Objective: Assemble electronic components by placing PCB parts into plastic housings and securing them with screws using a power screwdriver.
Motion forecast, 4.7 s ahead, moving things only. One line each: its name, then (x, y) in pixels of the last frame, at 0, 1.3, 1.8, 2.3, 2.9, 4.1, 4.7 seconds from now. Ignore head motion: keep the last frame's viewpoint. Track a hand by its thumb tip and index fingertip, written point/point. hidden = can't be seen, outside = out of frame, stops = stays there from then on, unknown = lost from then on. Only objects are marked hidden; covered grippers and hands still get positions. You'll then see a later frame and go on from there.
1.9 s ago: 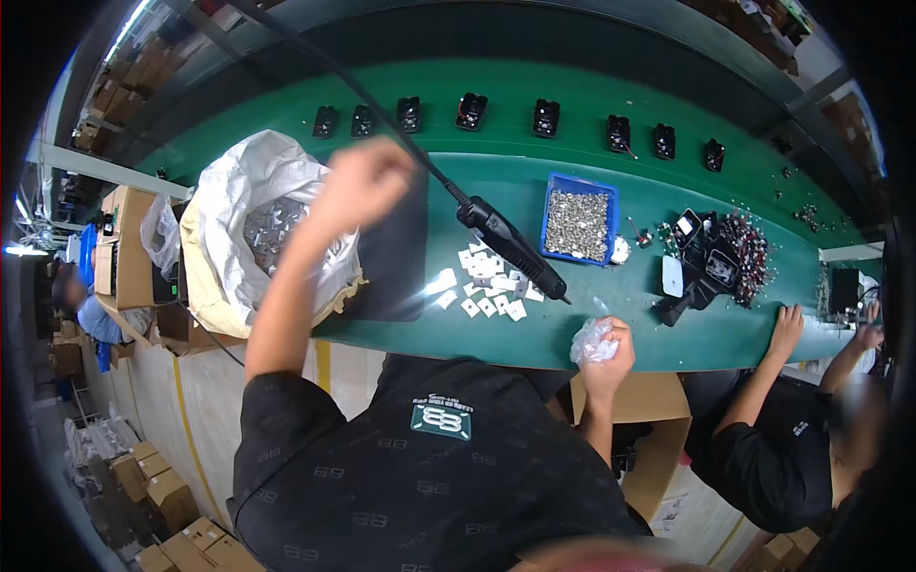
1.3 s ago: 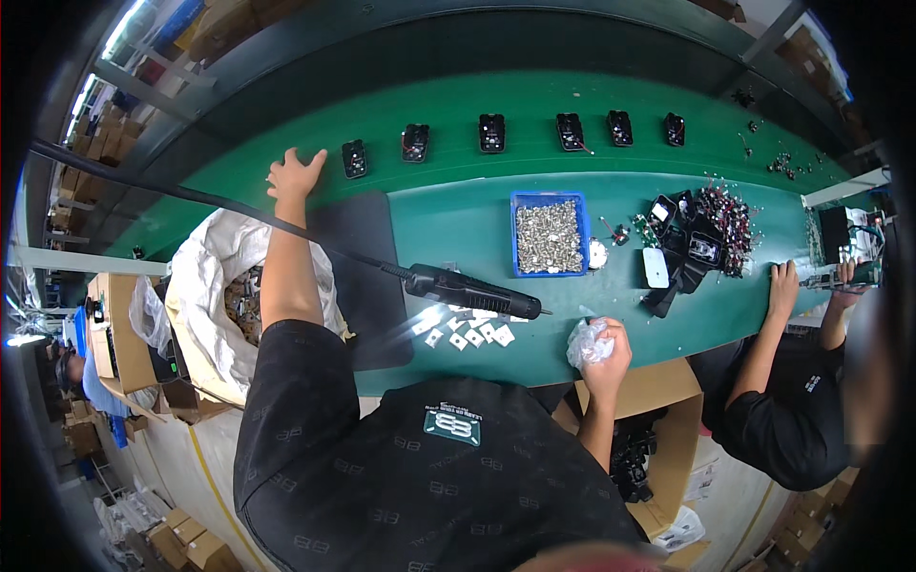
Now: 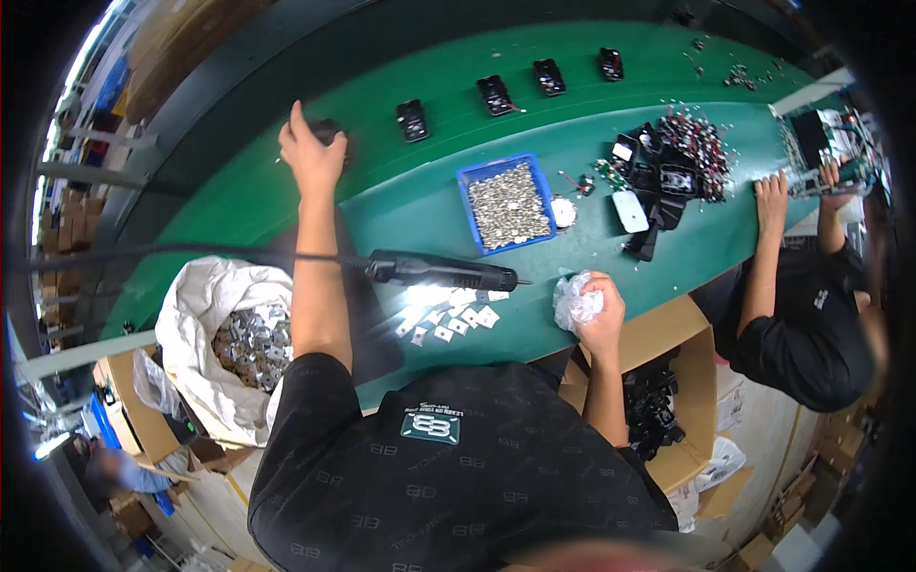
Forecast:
crumpled clear plastic wad: (575, 302) (563, 288) (558, 286) (576, 291) (571, 290) (574, 306) (568, 303)
bunch of black plastic housings: (318, 136) (359, 126) (343, 130) (332, 132) (535, 115) (565, 146) (565, 146)
black plastic housing: (351, 164) (351, 164) (351, 164) (351, 164) (351, 164) (351, 164) (399, 134)
left hand: (339, 134)/(295, 101) (378, 143)/(361, 118) (357, 138)/(348, 126) (347, 131)/(332, 125) (529, 136)/(529, 121) (357, 182)/(326, 137) (396, 148)/(382, 104)
right hand: (574, 300)/(587, 292) (555, 290)/(568, 278) (552, 292)/(566, 276) (574, 295)/(586, 281) (567, 293)/(585, 280) (576, 305)/(570, 293) (572, 305)/(570, 293)

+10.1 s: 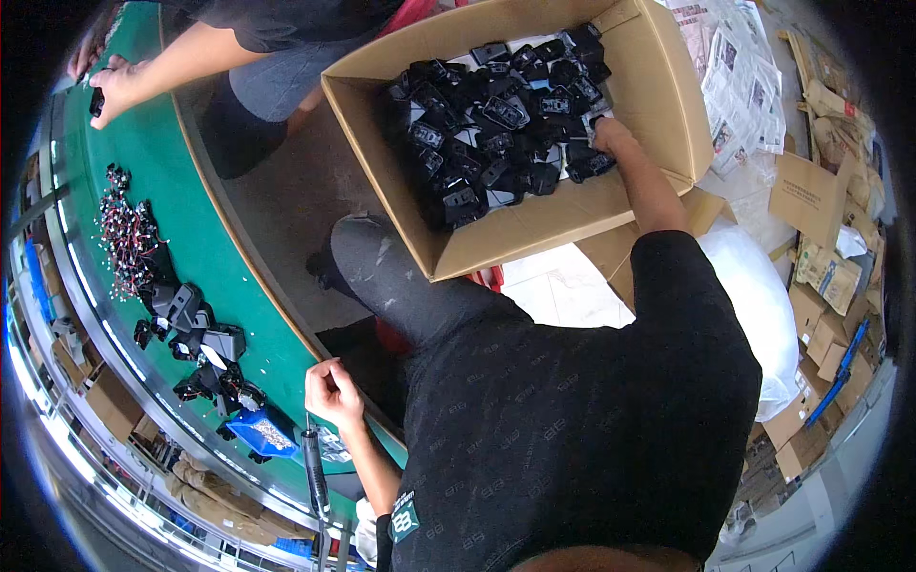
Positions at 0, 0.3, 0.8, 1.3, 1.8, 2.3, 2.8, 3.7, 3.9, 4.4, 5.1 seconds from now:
small clear plastic bags: (598, 126) (607, 130) (599, 142) (602, 125) (594, 109) (577, 60) (584, 107) (580, 91) (581, 84) (564, 72) (584, 82)
right hand: (596, 144)/(599, 135) (598, 119)/(593, 105) (594, 134)/(596, 132) (592, 96)/(598, 88) (589, 103)/(597, 102) (590, 36)/(590, 32) (581, 90)/(584, 87) (584, 68)/(580, 66) (582, 67)/(580, 70) (563, 44)/(560, 40) (575, 61)/(580, 64)

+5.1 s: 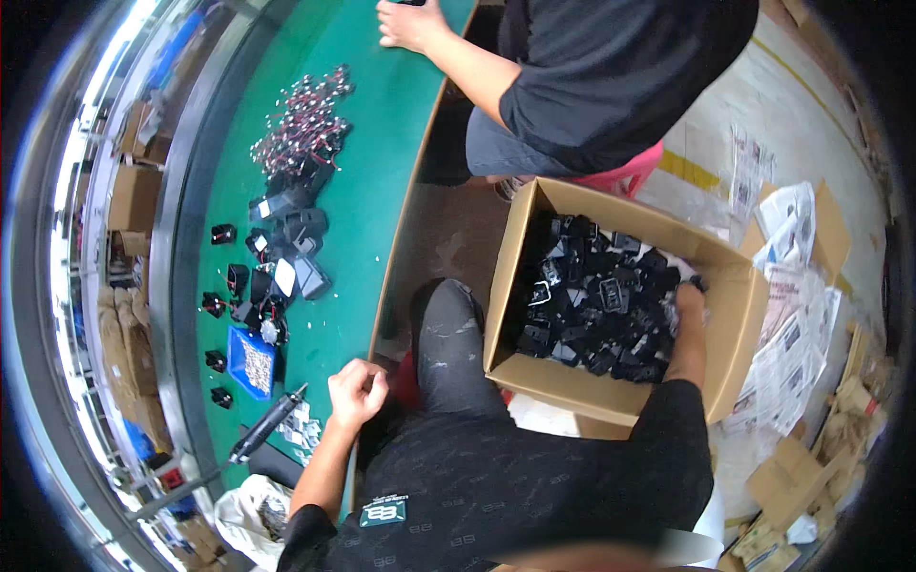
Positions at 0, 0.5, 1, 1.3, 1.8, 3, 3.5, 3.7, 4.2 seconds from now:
small clear plastic bags: (673, 307) (674, 306) (651, 321) (639, 318) (623, 352) (489, 408) (506, 486) (574, 555) (545, 571)
left hand: (378, 371)/(378, 376) (374, 364)/(373, 368) (385, 358)/(386, 354) (393, 370)/(394, 363) (524, 361)/(528, 345) (518, 387)/(535, 361) (500, 484)/(536, 473) (506, 531)/(529, 520) (525, 499)/(531, 504)
right hand: (678, 288)/(679, 292) (687, 306)/(688, 299) (674, 317)/(676, 310) (657, 313)/(660, 308) (645, 335)/(646, 318) (490, 410)/(488, 392) (501, 482)/(510, 481) (577, 555)/(584, 544) (549, 571)/outside

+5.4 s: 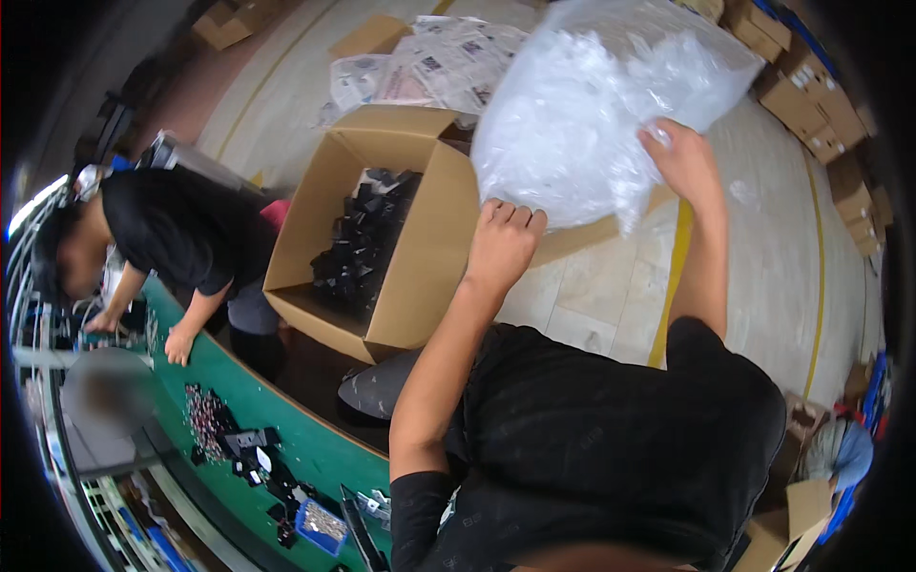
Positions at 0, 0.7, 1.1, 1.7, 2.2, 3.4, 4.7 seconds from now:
large translucent bag of plastic scraps: (601, 114) (562, 108) (554, 94) (537, 110) (553, 86) hidden (255, 255)
black plastic housings with wires: hidden outside outside outside outside outside (280, 498)
left hand: (530, 233)/(535, 217) (383, 182)/(377, 174) (375, 189)/(368, 179) (369, 189)/(363, 182) (413, 285)/(409, 276) outside (285, 492)/(272, 498)
right hand: (651, 128)/(655, 121) (509, 118)/(502, 96) (535, 122)/(525, 101) (522, 131)/(505, 75) (484, 138)/(472, 124) (371, 535)/(360, 557) (362, 532)/(346, 546)

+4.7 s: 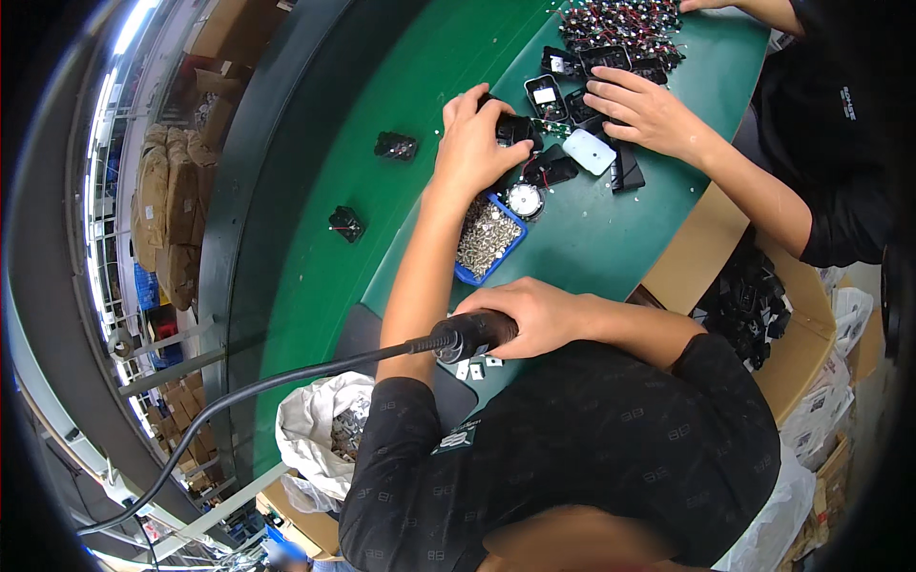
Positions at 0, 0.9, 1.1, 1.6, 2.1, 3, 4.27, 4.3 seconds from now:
black power screwdriver: (475, 333) (477, 341) (469, 343) (490, 246) (520, 192) (504, 291) (566, 418) (564, 419)
black plastic housings with wires: (504, 123) (515, 119) (512, 119) (445, 111) stops
small silver screw: hidden hidden hidden hidden hidden (480, 288) (542, 324) (542, 329)
left hand: (521, 146)/(505, 112) (520, 153)/(502, 97) (514, 149)/(497, 99) (489, 230)/(482, 218) (492, 233)/(484, 226) (485, 295)/(471, 290) (543, 333)/(527, 325) (543, 337)/(527, 327)
right hand: (489, 350)/(461, 315) (493, 370)/(462, 325) (484, 370)/(453, 323) (487, 303)/(467, 251) (517, 217)/(483, 151) (561, 339)/(473, 231) (586, 452)/(510, 312) (585, 452)/(507, 324)

